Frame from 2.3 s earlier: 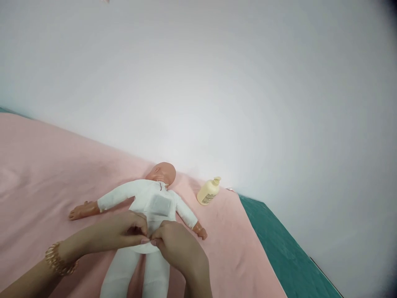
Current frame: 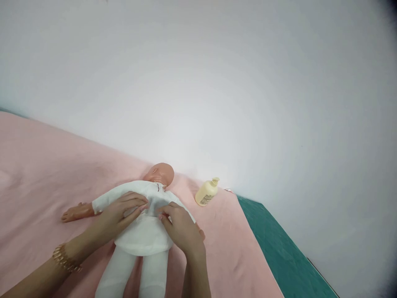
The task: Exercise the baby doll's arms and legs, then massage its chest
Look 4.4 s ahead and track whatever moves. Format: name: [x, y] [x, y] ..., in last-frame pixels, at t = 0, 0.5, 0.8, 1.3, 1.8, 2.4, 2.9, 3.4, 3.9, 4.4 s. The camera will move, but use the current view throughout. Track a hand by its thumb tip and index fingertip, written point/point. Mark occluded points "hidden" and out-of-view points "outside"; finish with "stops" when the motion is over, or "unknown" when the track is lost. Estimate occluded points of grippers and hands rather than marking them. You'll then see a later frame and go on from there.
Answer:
left hand: [144, 206]/[147, 210] [146, 210]/[152, 202] [148, 213]/[153, 200] [148, 214]/[152, 197] [145, 211]/[151, 191] [142, 204]/[147, 202] [150, 232]/[137, 247] [143, 232]/[143, 241] [150, 232]/[143, 241] [147, 218]/[145, 227]
right hand: [163, 215]/[152, 213] [158, 206]/[156, 199] [157, 204]/[156, 198] [155, 203]/[156, 195] [155, 199]/[156, 191] [159, 206]/[159, 193] [158, 241]/[141, 251] [162, 242]/[142, 243] [162, 237]/[146, 241] [165, 230]/[152, 227]

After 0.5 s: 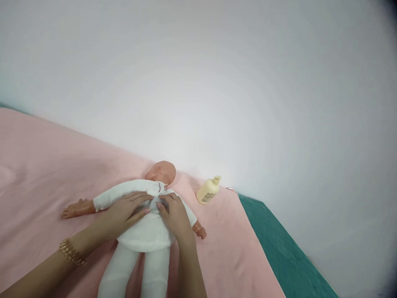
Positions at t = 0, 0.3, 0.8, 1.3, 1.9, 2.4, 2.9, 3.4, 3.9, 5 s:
left hand: [148, 208]/[154, 199] [150, 210]/[155, 197] [150, 211]/[154, 194] [147, 208]/[153, 188] [144, 201]/[149, 199] [153, 229]/[140, 244] [146, 229]/[146, 238] [153, 229]/[146, 238] [150, 215]/[148, 224] [150, 216]/[150, 223]
right hand: [160, 203]/[158, 196] [159, 201]/[158, 195] [157, 200]/[158, 193] [157, 197]/[158, 188] [161, 203]/[161, 191] [160, 237]/[144, 247] [164, 238]/[144, 239] [164, 234]/[148, 238] [167, 227]/[154, 224] [163, 219]/[155, 220]

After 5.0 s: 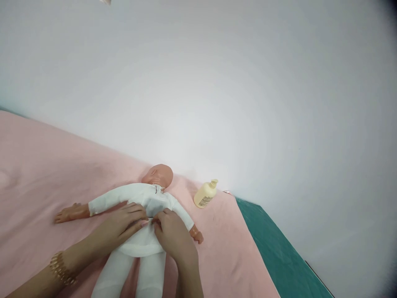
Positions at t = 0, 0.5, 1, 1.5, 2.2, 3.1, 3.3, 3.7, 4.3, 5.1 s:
left hand: [146, 220]/[146, 227] [146, 219]/[148, 226] [147, 220]/[149, 224] [147, 219]/[147, 226] [146, 219]/[147, 227] [149, 236]/[135, 256] [151, 246]/[128, 259] [149, 233]/[138, 248] [149, 224]/[145, 236] [149, 221]/[147, 228]
right hand: [159, 223]/[150, 224] [154, 211]/[157, 199] [152, 205]/[154, 197] [154, 202]/[156, 195] [151, 202]/[155, 191] [158, 246]/[143, 256] [157, 252]/[147, 264] [156, 238]/[148, 252] [156, 225]/[143, 232] [155, 223]/[143, 226]

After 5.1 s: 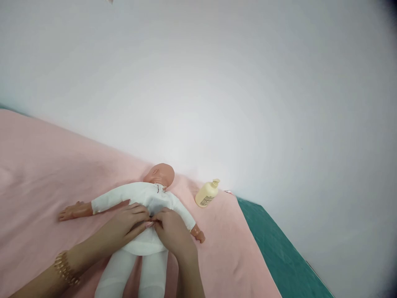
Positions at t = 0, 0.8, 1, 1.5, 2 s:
left hand: [151, 221]/[149, 228] [151, 208]/[155, 197] [159, 202]/[154, 202] [152, 197]/[154, 192] [150, 198]/[153, 191]
right hand: [157, 223]/[145, 226] [157, 204]/[153, 196] [155, 204]/[151, 198] [154, 200]/[153, 191] [152, 201]/[153, 191]

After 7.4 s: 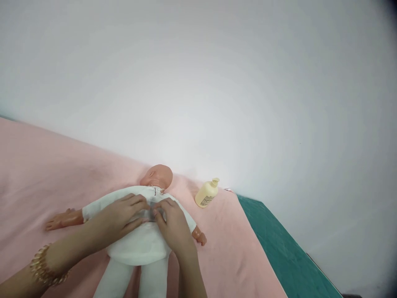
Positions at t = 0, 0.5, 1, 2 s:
right hand: [155, 214]/[150, 213] [150, 211]/[151, 199] [149, 208]/[153, 197] [156, 205]/[157, 195]

